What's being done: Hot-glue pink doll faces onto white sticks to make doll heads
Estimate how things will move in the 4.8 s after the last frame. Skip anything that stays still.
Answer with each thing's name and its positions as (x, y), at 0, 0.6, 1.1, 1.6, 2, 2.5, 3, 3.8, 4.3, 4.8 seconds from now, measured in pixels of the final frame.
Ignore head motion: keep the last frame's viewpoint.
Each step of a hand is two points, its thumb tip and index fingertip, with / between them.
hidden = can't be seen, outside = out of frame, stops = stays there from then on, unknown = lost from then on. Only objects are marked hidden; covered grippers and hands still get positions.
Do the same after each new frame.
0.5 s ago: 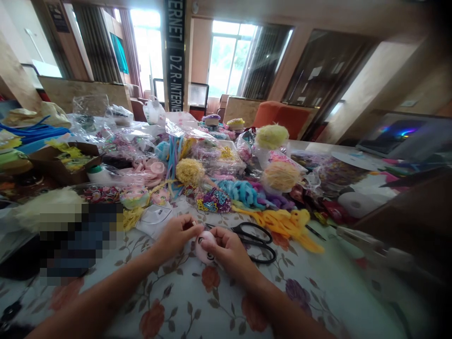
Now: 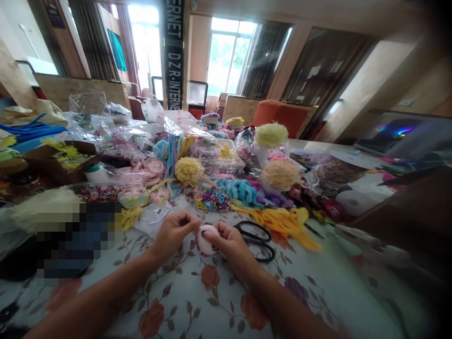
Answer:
pink doll face with white stick: (207, 240) (205, 240) (203, 241) (202, 245) (209, 235) (211, 229) (208, 226) (206, 226) (206, 221) (188, 212)
black scissors: (250, 239) (250, 239) (250, 239) (250, 239) (250, 239) (250, 239) (250, 239) (250, 239) (250, 239) (239, 236)
left hand: (201, 220)/(195, 228) (192, 209)/(193, 218) (197, 215)/(196, 223) (198, 220)/(198, 220) (190, 218)/(189, 219) (200, 239)/(199, 228) (208, 230)/(204, 225) (203, 229)/(204, 220) (200, 221)/(201, 209) (184, 205)/(185, 203)
right hand: (204, 232)/(210, 237) (206, 231)/(209, 237) (204, 233)/(209, 240) (209, 234)/(208, 240) (216, 226)/(213, 231) (217, 227)/(216, 228) (220, 219)/(216, 221) (210, 229)/(214, 230) (209, 229)/(213, 231) (246, 242)/(244, 230)

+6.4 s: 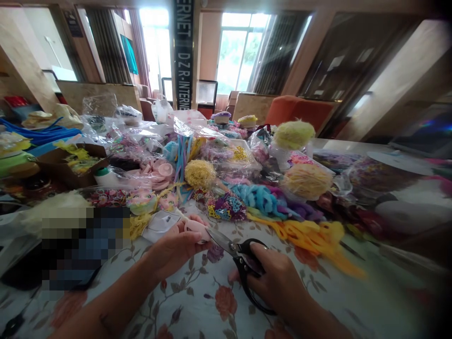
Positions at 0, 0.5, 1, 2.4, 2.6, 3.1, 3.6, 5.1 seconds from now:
pink doll face with white stick: (197, 229) (197, 231) (198, 234) (190, 218) (196, 220) (215, 239) (217, 239) (224, 243)
black scissors: (242, 257) (242, 259) (244, 261) (249, 240) (248, 238) (259, 238) stops
left hand: (201, 234)/(203, 226) (204, 239)/(199, 236) (205, 241)/(201, 236) (183, 208)/(186, 209) (188, 209)/(192, 210) (207, 235)/(213, 236) (214, 246)/(216, 241) (219, 250)/(220, 232)
right hand: (243, 264)/(252, 269) (238, 259)/(251, 264) (237, 264)/(254, 269) (255, 247)/(249, 235) (255, 238)/(249, 229) (222, 251)/(219, 243) (223, 247)/(224, 251) (233, 252)/(234, 251)

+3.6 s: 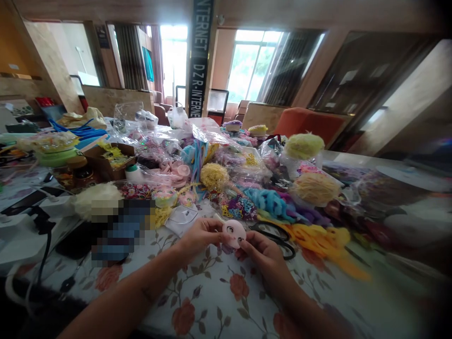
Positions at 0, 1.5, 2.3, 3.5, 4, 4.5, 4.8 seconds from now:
pink doll face with white stick: (234, 234) (237, 237) (233, 256) (225, 252) stops
chunky blue yarn: (268, 202) (268, 202) (268, 202) (268, 202) (268, 202) (254, 197) (250, 209)
clear bag of colorful clips: (239, 208) (239, 208) (239, 208) (239, 208) (239, 208) (236, 213) (234, 217)
left hand: (234, 237)/(234, 235) (238, 241)/(237, 228) (227, 226)/(224, 225) unknown
right hand: (241, 239)/(240, 244) (250, 244)/(249, 245) (252, 258)/(249, 257) (255, 253)/(246, 248) (293, 209)/(287, 199) (254, 196)/(275, 177) (253, 216)/(257, 194)

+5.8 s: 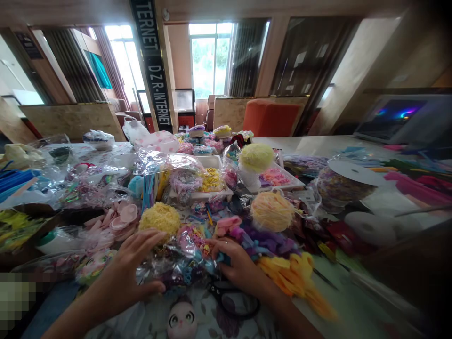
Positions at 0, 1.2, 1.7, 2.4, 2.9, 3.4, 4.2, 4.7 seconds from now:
peach yarn ball: (272, 211) (273, 211) (280, 203) (262, 334) outside outside stops
white ribbon spool: hidden hidden (274, 219) (272, 236) (266, 244) stops
white foam ball: hidden hidden hidden hidden hidden hidden (281, 191) (250, 191)
clear bag of colorful clips: (175, 266) (175, 278) stops
left hand: (155, 268)/(161, 233) (172, 208)/(170, 197) (240, 229)/(239, 217) (273, 250)/(281, 228) (272, 222)/(270, 212) unknown
right hand: (222, 263)/(212, 256) (260, 225)/(262, 212) (277, 208)/(301, 191) outside/(260, 303) outside/(285, 322) (301, 235)/(286, 227) (279, 191)/(280, 191) (272, 200)/(281, 185)

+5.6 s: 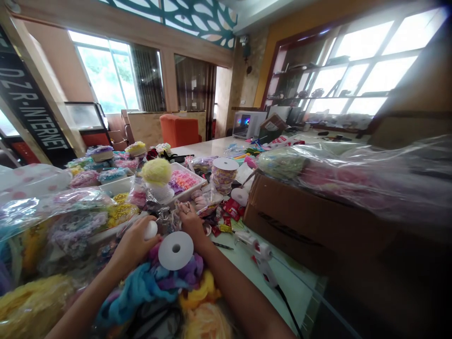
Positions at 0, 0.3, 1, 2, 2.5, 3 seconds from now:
white ribbon spool: (176, 250) (176, 250) (176, 250) (174, 245) (176, 221) (172, 232)
white foam ball: (150, 230) (146, 232) (144, 255) hidden hidden outside
pale pink lace trim bundle: (202, 202) (196, 204) (183, 207) (187, 209) hidden hidden
left hand: (157, 233)/(156, 219) (155, 235)/(152, 221) (154, 259)/(156, 238) unknown

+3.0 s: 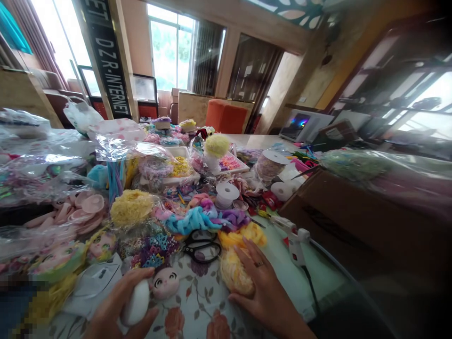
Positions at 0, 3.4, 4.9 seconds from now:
pink doll face with white stick: (165, 283) (165, 283) (166, 274)
black scissors: (198, 247) (195, 244) (202, 234)
peach yarn ball: (237, 269) (231, 184) (231, 184)
white foam ball: (137, 301) hidden (137, 274)
right hand: (233, 293)/(234, 247) (191, 260)/(189, 232) (163, 293)/(162, 273)

